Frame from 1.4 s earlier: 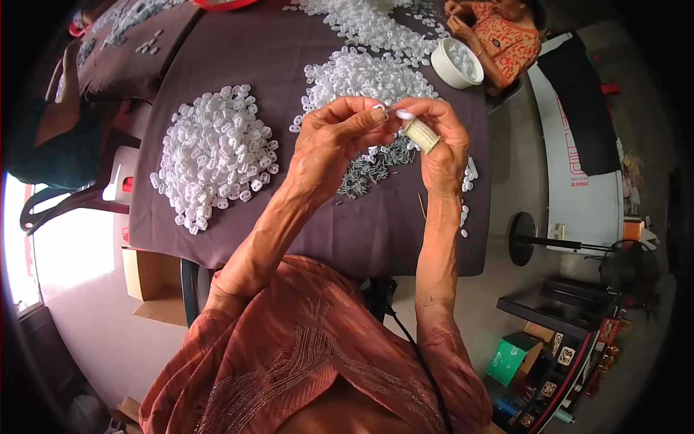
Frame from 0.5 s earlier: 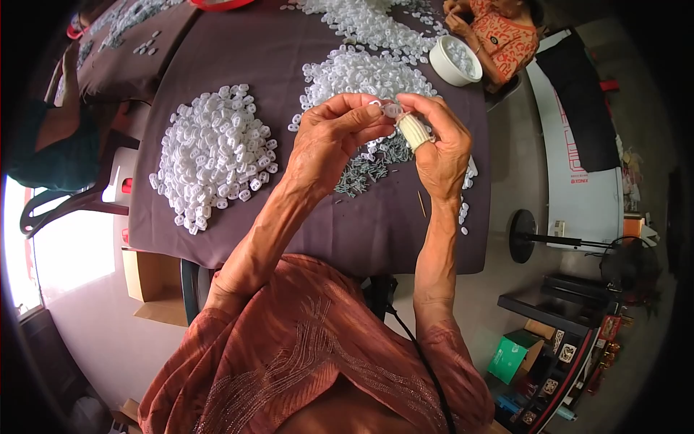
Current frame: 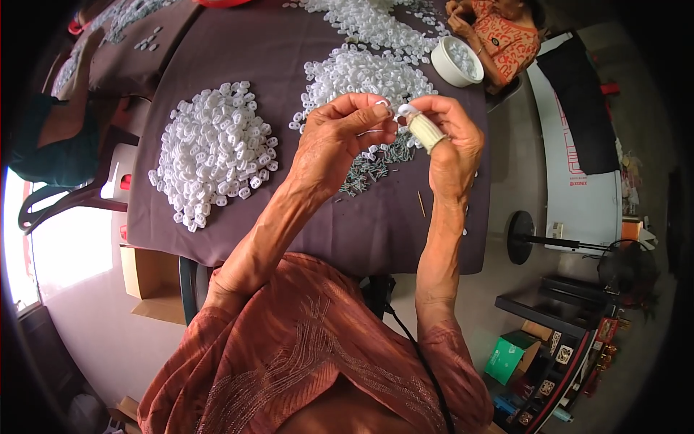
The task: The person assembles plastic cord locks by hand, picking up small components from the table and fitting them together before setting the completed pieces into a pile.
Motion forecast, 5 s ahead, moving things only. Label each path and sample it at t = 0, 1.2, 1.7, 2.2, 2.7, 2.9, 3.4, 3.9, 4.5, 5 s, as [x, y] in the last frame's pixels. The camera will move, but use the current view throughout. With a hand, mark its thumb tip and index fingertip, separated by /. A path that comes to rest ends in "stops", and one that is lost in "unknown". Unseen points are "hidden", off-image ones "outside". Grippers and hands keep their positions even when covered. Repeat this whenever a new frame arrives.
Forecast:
white plastic cord lock housing: [406, 110] [414, 92] [409, 93] [409, 96] [408, 98] [405, 99] [403, 101] [399, 103] [401, 109] [398, 115]
left hand: [378, 106]/[384, 106] [394, 105]/[397, 105] [392, 104]/[396, 105] [392, 107]/[395, 107] [394, 108]/[395, 109] [393, 107]/[394, 108] [397, 108]/[397, 105] [386, 103]/[391, 106] stops
right hand: [414, 120]/[411, 103] [429, 104]/[424, 85] [424, 105]/[421, 88] [425, 107]/[419, 90] [422, 108]/[415, 91] [423, 113]/[415, 93] [420, 113]/[415, 96] [404, 121]/[406, 100] [402, 127]/[410, 101] [404, 131]/[404, 104]

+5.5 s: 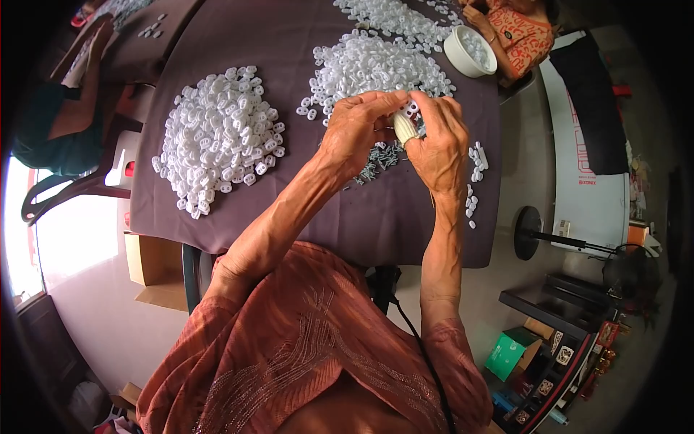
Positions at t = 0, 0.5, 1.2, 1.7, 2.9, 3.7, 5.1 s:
white plastic cord lock housing: [412, 109] [413, 113] [411, 123] hidden hidden hidden hidden
white plastic cord lock plunger: hidden hidden hidden hidden hidden [383, 114] [403, 103]
left hand: [401, 95]/[403, 104] [402, 99]/[405, 107] [403, 112]/[406, 117] [408, 120]/[411, 127] [224, 114]/[222, 110] [379, 114]/[378, 114] [400, 104]/[403, 106]
right hand: [419, 127]/[415, 94] [418, 126]/[415, 98] [416, 133]/[415, 112] [417, 139]/[419, 122] [389, 135]/[380, 125] [394, 117]/[385, 116] [431, 127]/[430, 118]

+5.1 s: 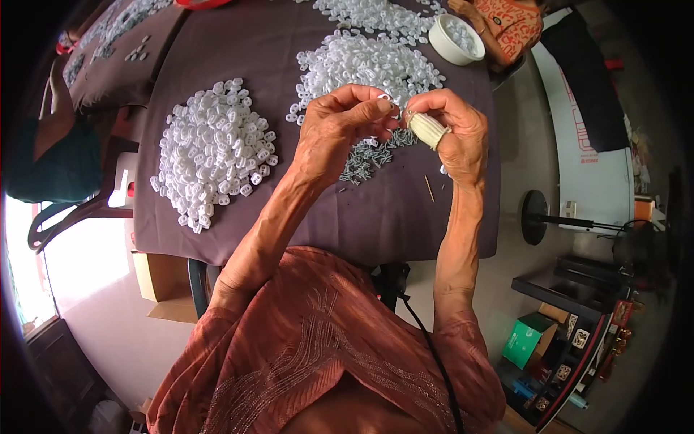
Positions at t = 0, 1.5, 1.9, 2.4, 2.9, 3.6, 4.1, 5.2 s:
white plastic cord lock plunger: [385, 99] [395, 103] [392, 101] [395, 104] [386, 95] [377, 95] [357, 80] [390, 85]
small metal spring: hidden [407, 104] [403, 104] [404, 104] [395, 95] [386, 97] [368, 86] hidden
left hand: [382, 100]/[386, 102] [396, 111]/[396, 105] [392, 111]/[392, 105] [395, 112]/[394, 107] [383, 100]/[385, 99] [376, 96]/[380, 99] [352, 82]/[359, 84] [391, 88]/[393, 91]
right hand: [417, 121]/[415, 111] [437, 121]/[423, 88] [436, 123]/[420, 88] [431, 126]/[411, 95] [422, 116]/[408, 83] [411, 105]/[394, 91] [380, 112]/[368, 102] [422, 95]/[410, 79]

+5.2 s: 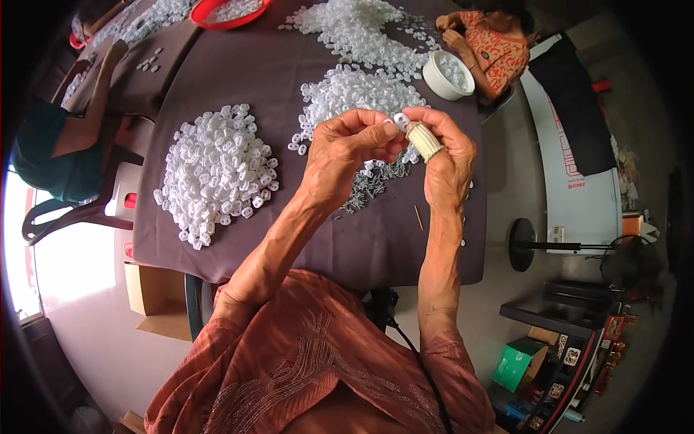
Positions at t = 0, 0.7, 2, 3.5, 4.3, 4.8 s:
white plastic cord lock housing: [401, 120] [416, 106] [395, 114] [394, 129] [395, 135] [399, 143]
left hand: [390, 124]/[391, 127] [396, 120]/[396, 121] [389, 123]/[388, 121] [385, 128]/[388, 132] [386, 131]/[390, 138] [389, 134]/[393, 141]
right hand: [415, 130]/[406, 115] [431, 113]/[424, 96] [415, 133]/[405, 108] [401, 150]/[398, 118] [407, 158]/[400, 126] [411, 157]/[401, 129]

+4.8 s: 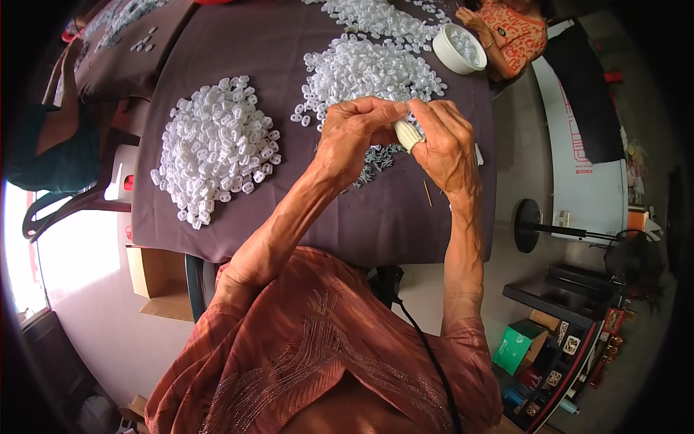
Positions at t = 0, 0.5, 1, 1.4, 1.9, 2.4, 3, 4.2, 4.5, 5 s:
right hand: [422, 130]/[413, 100] [419, 130]/[413, 106] [421, 129]/[415, 111] [422, 132]/[415, 115] [420, 133]/[412, 114] [423, 129]/[414, 115] [417, 131]/[411, 106] [423, 118]/[413, 110] [427, 111]/[418, 111] [426, 117]/[415, 109]

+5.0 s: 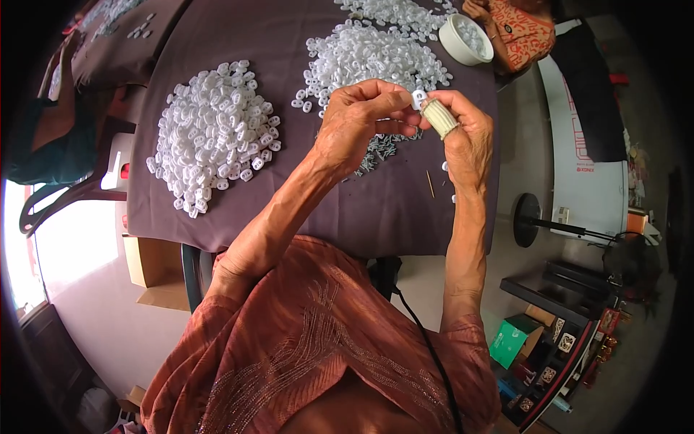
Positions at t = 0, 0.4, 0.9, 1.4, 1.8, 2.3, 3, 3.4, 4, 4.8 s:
white plastic cord lock plunger: hidden hidden hidden hidden hidden hidden hidden hidden [388, 117] [362, 56]
left hand: [402, 92]/[408, 99] [399, 85]/[405, 95] [404, 89]/[410, 98] [410, 93]/[417, 100] [410, 95]/[415, 102] [405, 95]/[411, 102] [220, 103]/[222, 102] [211, 109]/[204, 105] [383, 124]/[382, 116] [362, 61]/[363, 55]
right hand: [434, 107]/[423, 98] [415, 118]/[418, 96] [423, 123]/[425, 93] [430, 118]/[428, 92] [430, 117]/[427, 96] [432, 120]/[429, 96] [405, 134]/[397, 125] [387, 139]/[386, 132] [398, 124]/[387, 117] [362, 173]/[356, 167]

